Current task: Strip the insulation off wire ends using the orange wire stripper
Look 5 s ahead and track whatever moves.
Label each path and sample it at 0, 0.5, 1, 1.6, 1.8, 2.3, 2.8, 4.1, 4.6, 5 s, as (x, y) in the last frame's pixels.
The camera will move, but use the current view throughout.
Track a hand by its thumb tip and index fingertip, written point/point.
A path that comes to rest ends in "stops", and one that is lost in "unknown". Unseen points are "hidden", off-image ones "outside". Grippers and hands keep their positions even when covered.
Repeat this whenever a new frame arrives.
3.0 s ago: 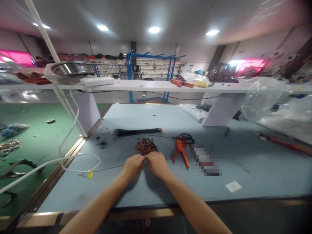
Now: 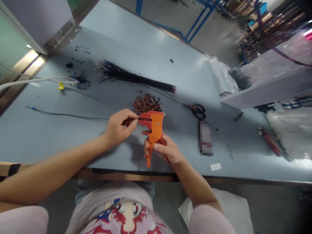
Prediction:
orange wire stripper: (155, 131) (156, 132) (156, 132) (153, 132) (154, 132) (155, 132) (155, 132) (158, 132) (158, 122) (141, 140)
single black wire with blue tip: (85, 118) (83, 117) (82, 116) (80, 117) (81, 116) (81, 117) (80, 118) (83, 121) (76, 111) (84, 111)
left hand: (136, 120)/(137, 121) (136, 121)/(137, 123) (136, 122)/(137, 123) (136, 120)/(138, 122) (136, 120)/(137, 122) (136, 121)/(138, 123) (136, 121)/(137, 124) (136, 122)/(137, 124) (133, 117)/(136, 116) (140, 128)/(143, 127)
right hand: (153, 146)/(145, 134) (153, 146)/(145, 136) (151, 145)/(146, 138) (149, 147)/(146, 138) (149, 145)/(146, 139) (149, 145)/(149, 143) (151, 150)/(147, 140) (156, 151)/(150, 141) (155, 134)/(158, 123) (145, 142)/(148, 128)

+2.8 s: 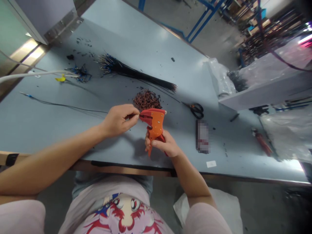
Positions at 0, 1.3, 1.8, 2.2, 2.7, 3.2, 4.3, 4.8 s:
orange wire stripper: (156, 127) (159, 126) (159, 118) (142, 134) stops
single black wire with blue tip: (82, 109) (85, 112) (79, 101) (86, 103) (90, 106) (89, 110) (80, 109) (79, 112)
left hand: (138, 116)/(138, 119) (137, 116)/(138, 119) (135, 110)/(138, 110) (141, 123)/(144, 122) (142, 123)/(142, 124) (145, 129)/(145, 129) (134, 107)/(133, 111) (132, 104)/(134, 104)
right hand: (151, 144)/(147, 135) (156, 144)/(150, 136) (155, 129)/(158, 119) (145, 137)/(149, 123) (158, 127)/(156, 128) (151, 131)/(149, 128) (164, 123)/(166, 111) (147, 144)/(147, 127)

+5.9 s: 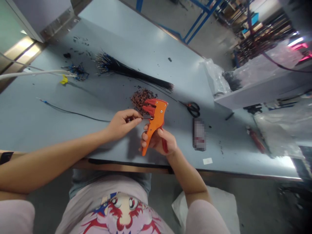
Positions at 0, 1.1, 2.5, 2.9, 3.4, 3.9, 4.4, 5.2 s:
orange wire stripper: (156, 121) (154, 125) (161, 116) (149, 121) (149, 122) (150, 123) (151, 123) (155, 122)
single black wire with blue tip: (93, 118) (94, 120) (72, 108) (68, 108) (74, 109) (76, 110) (75, 110) (80, 107)
left hand: (141, 119)/(142, 121) (141, 126)/(149, 125) (131, 105)/(134, 104) (130, 103)/(132, 103) (133, 109)/(135, 108) (134, 110)/(136, 110) stops
right hand: (159, 130)/(146, 129) (158, 132)/(148, 138) (166, 114)/(149, 123) (156, 121)/(141, 130) (153, 128)/(141, 132) (146, 136)/(141, 135) (147, 134)/(144, 137) (154, 134)/(148, 136)

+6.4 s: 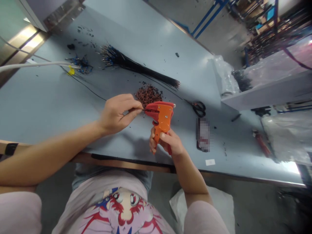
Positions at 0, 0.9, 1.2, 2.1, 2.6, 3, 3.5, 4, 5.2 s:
orange wire stripper: (163, 121) (163, 121) (162, 122) (165, 122) (167, 121) (144, 130) (146, 133) (146, 133) (157, 115)
single black wire with blue tip: (97, 95) (100, 98) (100, 98) (101, 94) (98, 93) (92, 91) (105, 106) (98, 97) (86, 97)
left hand: (140, 110)/(141, 112) (142, 108)/(140, 112) (142, 109)/(141, 112) (142, 111)/(144, 112) (140, 108)/(141, 110) (130, 109)/(132, 109) (145, 129)/(143, 130) (140, 113)/(140, 114) (130, 97)/(134, 95)
right hand: (159, 134)/(153, 137) (159, 136)/(152, 138) (158, 136)/(151, 138) (161, 135)/(157, 140) (166, 139)/(153, 134) (145, 138)/(149, 126) (151, 133)/(151, 127) (173, 120)/(170, 120) (160, 128)/(158, 119)

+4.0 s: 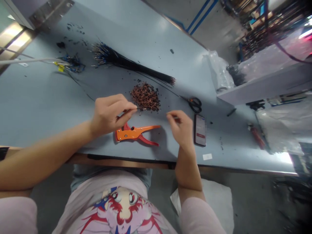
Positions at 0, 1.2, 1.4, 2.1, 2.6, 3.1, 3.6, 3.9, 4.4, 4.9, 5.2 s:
orange wire stripper: (136, 133) (153, 112) (160, 113) (155, 119) (154, 120) (154, 121) (154, 121) (154, 122) (156, 122) stops
single black wire with blue tip: (89, 96) (77, 97) (80, 98) (93, 100) (91, 99) (91, 99) (90, 99) (92, 99) (92, 97) stops
left hand: (134, 111)/(135, 111) (124, 95)/(128, 93) (126, 97)/(128, 94) (135, 109)/(136, 108) (135, 110)/(137, 111) (134, 110)/(136, 113) (134, 111)/(136, 113) (134, 111)/(136, 114) (135, 111)/(137, 113) (134, 111)/(135, 115) (135, 111)/(137, 112)
right hand: (169, 116)/(166, 117) (157, 125)/(154, 116) (164, 122)/(154, 115) (159, 128)/(145, 129) (156, 131)/(145, 130) (154, 130)/(147, 133) (153, 130)/(147, 133) (150, 133)/(147, 135) (152, 134)/(149, 137) (154, 134)/(149, 136) (155, 134)/(152, 138)

